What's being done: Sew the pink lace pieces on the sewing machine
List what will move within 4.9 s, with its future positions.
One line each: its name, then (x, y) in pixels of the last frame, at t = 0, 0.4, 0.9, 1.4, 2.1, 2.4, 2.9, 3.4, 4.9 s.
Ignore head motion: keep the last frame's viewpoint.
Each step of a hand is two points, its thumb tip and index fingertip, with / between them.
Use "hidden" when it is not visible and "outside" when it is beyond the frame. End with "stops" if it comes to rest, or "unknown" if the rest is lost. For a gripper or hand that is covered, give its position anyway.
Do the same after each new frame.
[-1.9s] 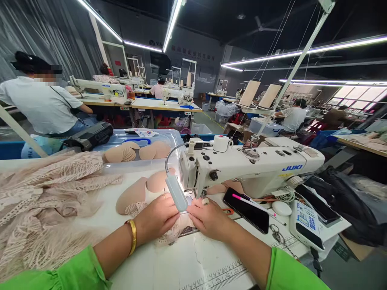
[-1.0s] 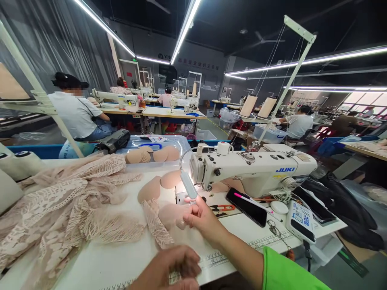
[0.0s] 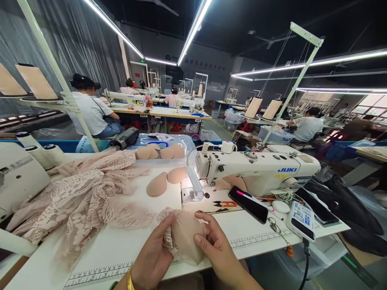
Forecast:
pink lace piece with bra cup: (185, 234) (186, 233) (188, 232) (189, 223) (196, 219) (196, 218) (196, 219) (196, 213) (201, 201)
right hand: (197, 234)/(194, 216) (198, 230)/(196, 214) (200, 227)/(198, 214) (200, 239)/(200, 208) (206, 201)/(200, 204) (205, 201)/(199, 201) (205, 201)/(198, 201) (208, 202)/(200, 204) (212, 195)/(205, 196)

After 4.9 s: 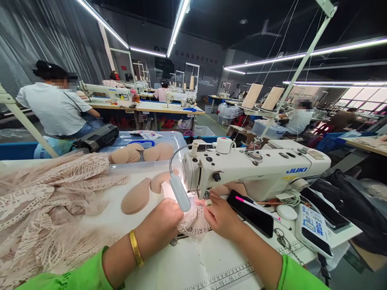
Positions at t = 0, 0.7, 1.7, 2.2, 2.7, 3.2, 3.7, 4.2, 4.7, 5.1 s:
pink lace piece with bra cup: (192, 217) (189, 217) (187, 216) (188, 214) (187, 214) (187, 215) (183, 208) (178, 203) (172, 196) (172, 190)
pink lace piece with mesh lining: (82, 243) (82, 243) (82, 243) (82, 243) (82, 243) (82, 243) (82, 243) (82, 243) (82, 243) (83, 265)
left hand: (177, 220)/(183, 224) (172, 237)/(179, 234) (177, 215)/(179, 225) (172, 213)/(175, 224) (172, 214)/(176, 222) (177, 214)/(177, 222) (185, 232)/(187, 238) (180, 216)/(178, 227) unknown
right hand: (206, 207)/(197, 209) (204, 211)/(197, 216) (204, 215)/(192, 212) (204, 213)/(189, 204) (204, 207)/(197, 209) (203, 208)/(197, 210) (204, 223)/(197, 229) (203, 218)/(196, 222) (202, 216)/(191, 215) (195, 230)/(184, 237)

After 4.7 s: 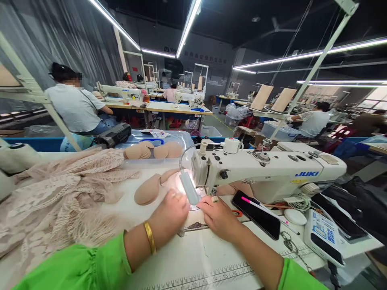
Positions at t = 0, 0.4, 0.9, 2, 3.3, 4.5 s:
pink lace piece with bra cup: (182, 190) (184, 181) stops
pink lace piece with mesh lining: (102, 226) (103, 245) outside outside (150, 265) (153, 264)
beige foam bra cup: (148, 190) (148, 190) (148, 190) (148, 190) (147, 182) (146, 182)
right hand: (210, 212)/(199, 210) (203, 224)/(193, 229) (153, 249)/(145, 242) outside/(163, 251) (172, 226)/(177, 227) (175, 224)/(178, 227)

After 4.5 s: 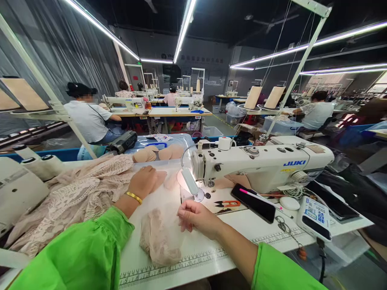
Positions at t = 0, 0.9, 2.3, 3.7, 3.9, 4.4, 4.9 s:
pink lace piece with mesh lining: (162, 236) (174, 213) (186, 204) (190, 198) (191, 197) (190, 197) (187, 190)
beige foam bra cup: (151, 181) (129, 197) stops
beige foam bra cup: (171, 179) (152, 183) stops
left hand: (153, 174)/(155, 175) (163, 211)/(163, 216) (191, 206)/(193, 209) (191, 199)/(197, 200) (190, 199)/(196, 199) (190, 197)/(195, 201) (183, 193)/(188, 198)
right hand: (178, 210)/(181, 215) (190, 211)/(182, 214) (205, 205)/(199, 209) (207, 204)/(203, 206) stops

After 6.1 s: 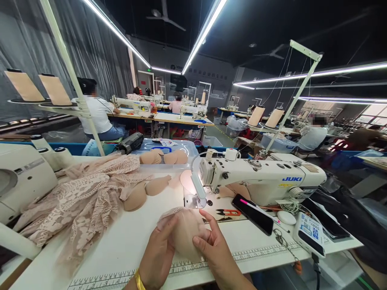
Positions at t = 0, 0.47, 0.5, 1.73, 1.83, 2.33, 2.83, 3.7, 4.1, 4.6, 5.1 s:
pink lace piece with mesh lining: (185, 231) (188, 229) (188, 229) (206, 232) (207, 231) (209, 229) (209, 228) (204, 221) (203, 222) (202, 217) (203, 212)
left hand: (180, 215)/(184, 209) (181, 209)/(187, 207) (182, 209)/(188, 207) (198, 230)/(195, 235) (199, 228)/(197, 234) (199, 226)/(200, 233) (198, 226)/(199, 232) (192, 216)/(196, 220) (188, 216)/(190, 219) (185, 212)/(190, 214) (190, 207)/(193, 210)
right hand: (196, 236)/(200, 211) (197, 234)/(202, 211) (197, 234)/(202, 211) (209, 208)/(205, 212) (210, 207)/(206, 212) (213, 206)/(208, 209) (211, 206)/(207, 210) (212, 206)/(205, 208) (213, 213)/(211, 220) (215, 208)/(208, 210) (217, 200)/(210, 200)

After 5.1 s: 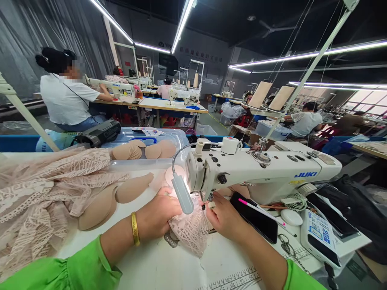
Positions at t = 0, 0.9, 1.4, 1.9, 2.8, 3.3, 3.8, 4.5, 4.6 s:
pink lace piece with mesh lining: (191, 225) (186, 217) (191, 221) (191, 216) (187, 210) stops
left hand: (173, 219)/(178, 223) (180, 247)/(179, 227) (173, 231)/(177, 235) unknown
right hand: (209, 206)/(200, 206) (202, 215)/(200, 222) (204, 224)/(202, 228) (198, 212)/(195, 214) (203, 206)/(199, 207) (203, 207)/(199, 207) (202, 208)/(200, 212) (199, 228)/(197, 234) (199, 226)/(198, 232)

